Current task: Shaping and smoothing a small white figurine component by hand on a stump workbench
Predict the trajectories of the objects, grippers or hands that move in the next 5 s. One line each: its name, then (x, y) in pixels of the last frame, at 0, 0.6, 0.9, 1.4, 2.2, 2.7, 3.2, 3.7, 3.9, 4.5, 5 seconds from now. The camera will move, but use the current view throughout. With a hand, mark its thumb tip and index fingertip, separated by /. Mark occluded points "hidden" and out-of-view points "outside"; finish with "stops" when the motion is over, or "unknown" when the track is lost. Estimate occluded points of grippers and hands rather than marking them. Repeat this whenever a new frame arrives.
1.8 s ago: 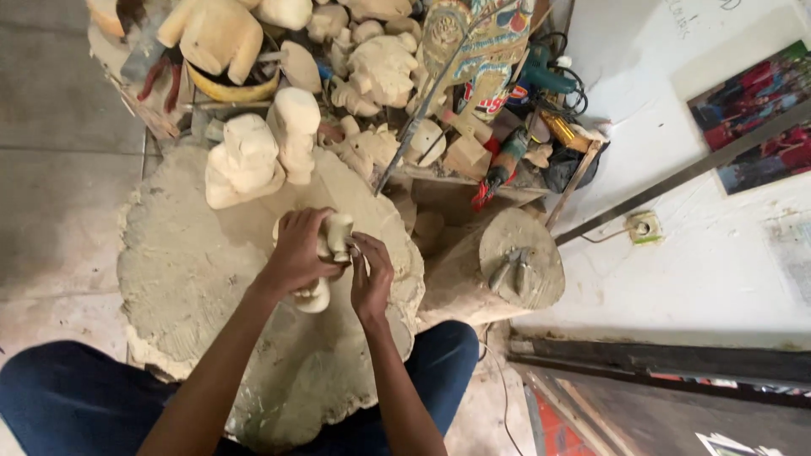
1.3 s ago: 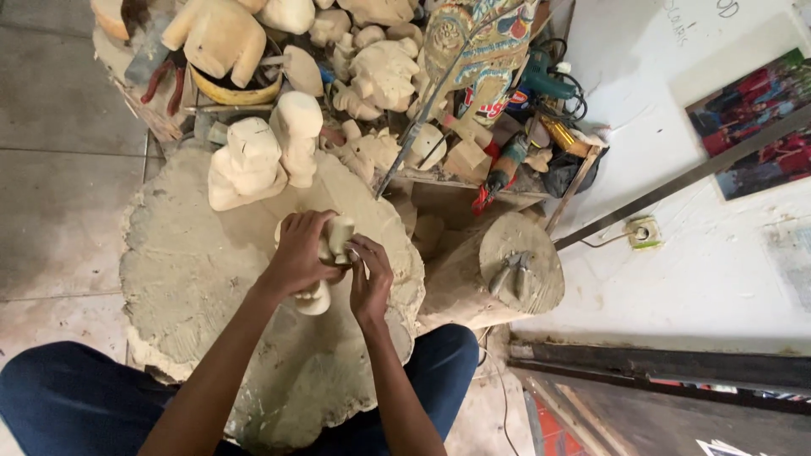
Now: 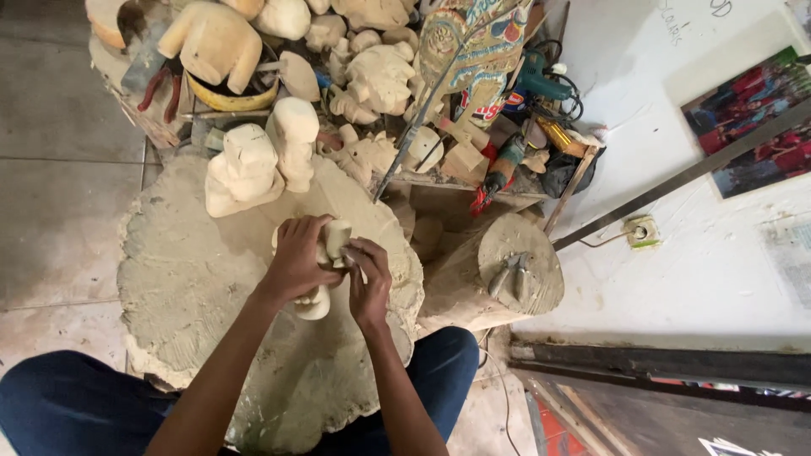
left hand: (343, 276)/(330, 220) (348, 275)/(340, 220) (339, 273)/(339, 223) (340, 274)/(345, 222) stops

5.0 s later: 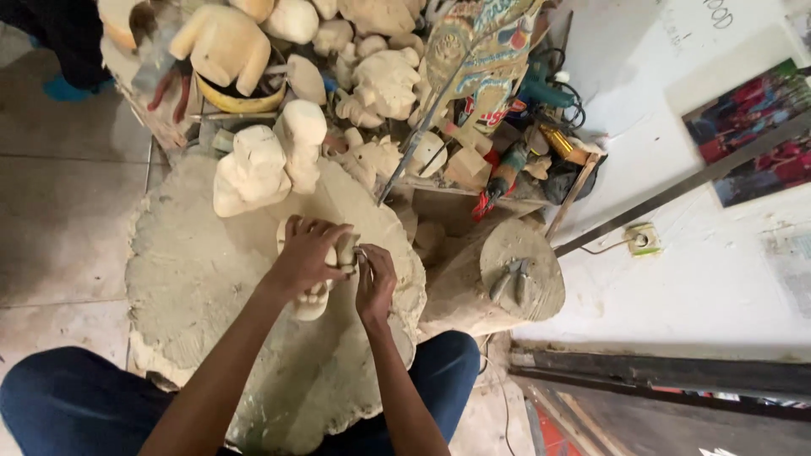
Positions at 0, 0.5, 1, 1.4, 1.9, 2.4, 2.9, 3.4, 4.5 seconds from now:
small pale carved wooden figurine: (317, 263) (316, 263) (315, 259) (315, 260) (314, 261) (315, 260) (329, 257) (333, 256) (334, 253)
left hand: (346, 276)/(351, 229) (345, 273)/(351, 227) (347, 273)/(348, 224) (346, 272)/(350, 223) (346, 275)/(347, 224) (342, 273)/(348, 224) (344, 270)/(346, 216) (343, 271)/(337, 208) (344, 270)/(338, 205)

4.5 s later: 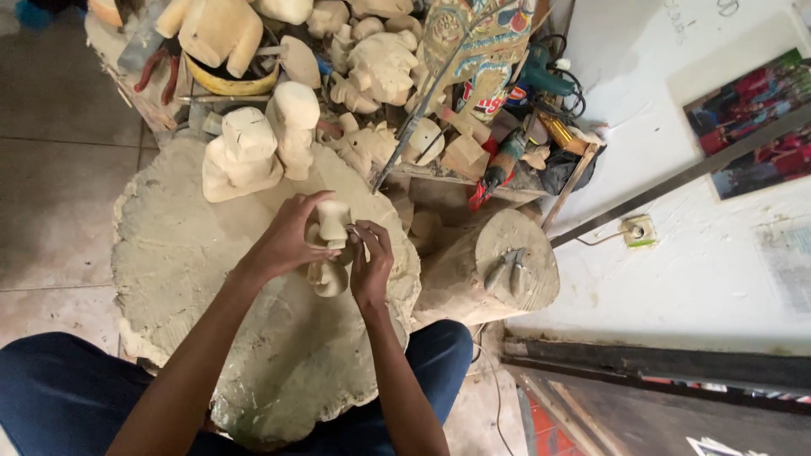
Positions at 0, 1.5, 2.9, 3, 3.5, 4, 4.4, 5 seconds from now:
small folded piece of gray sandpaper: (352, 232) (352, 234) (373, 235) (373, 229) (356, 236) (367, 229) (357, 236) (355, 229)
left hand: (337, 260)/(332, 194) (342, 254)/(338, 199) (342, 261)/(338, 206) (339, 260)/(333, 203) (339, 264)/(346, 209) (339, 266)/(345, 208) (341, 264)/(337, 207) (345, 259)/(335, 206)
right hand: (356, 235)/(349, 227) (357, 233)/(350, 228) (377, 234)/(371, 229) (378, 232)/(370, 226) (358, 237)/(351, 228) (368, 231)/(363, 224) (360, 239)/(355, 232) (359, 234)/(354, 226)

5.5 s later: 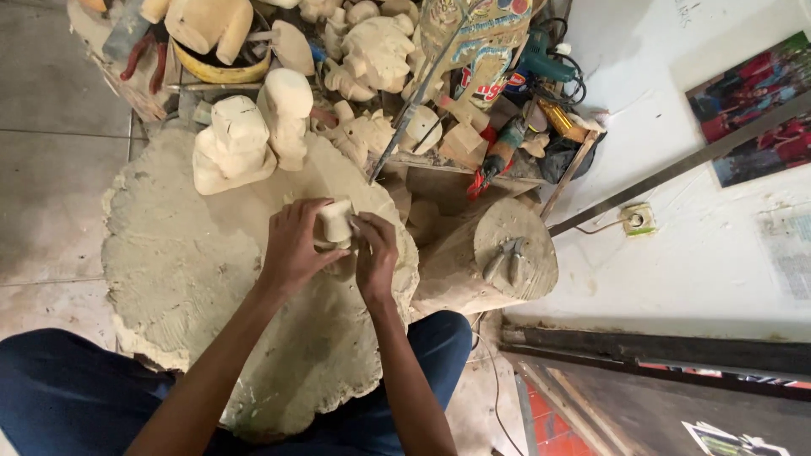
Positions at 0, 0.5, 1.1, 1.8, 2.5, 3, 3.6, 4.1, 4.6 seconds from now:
small pale carved wooden figurine: (332, 232) (336, 226) (335, 226) (343, 222) (338, 214) (332, 218) (327, 221) stops
small folded piece of gray sandpaper: (354, 224) (356, 220) (349, 224) (371, 209) (358, 217) (351, 215) (354, 214) (349, 219) (358, 217)
left hand: (343, 254)/(329, 200) (345, 251)/(340, 191) (338, 249)/(348, 201) (343, 241)/(347, 195) (341, 234)/(330, 195) (343, 230)/(327, 199) (342, 247)/(325, 201) (339, 248)/(347, 196) (340, 257)/(341, 198)
right hand: (359, 228)/(352, 220) (360, 228)/(354, 219) (355, 231)/(347, 219) (374, 215)/(365, 206) (362, 220)/(357, 209) (354, 223)/(349, 209) (363, 221)/(354, 208) (354, 222)/(350, 217) (363, 223)/(357, 212)

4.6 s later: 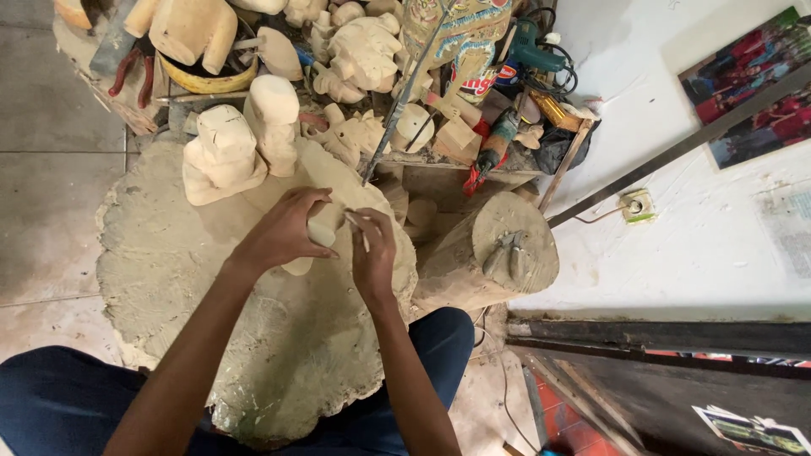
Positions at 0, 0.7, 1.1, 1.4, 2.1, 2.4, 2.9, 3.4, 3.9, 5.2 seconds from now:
small folded piece of gray sandpaper: (350, 218) (340, 231) (351, 229) (343, 227) (340, 228) (341, 233) (372, 217) (351, 229) (347, 227) (343, 245)
right hand: (355, 223)/(348, 213) (347, 231)/(336, 222) (355, 233)/(348, 221) (350, 230)/(341, 218) (350, 233)/(339, 222) (351, 234)/(339, 223) (375, 221)/(369, 213) (355, 225)/(344, 217) (352, 229)/(343, 217) (347, 245)/(336, 234)

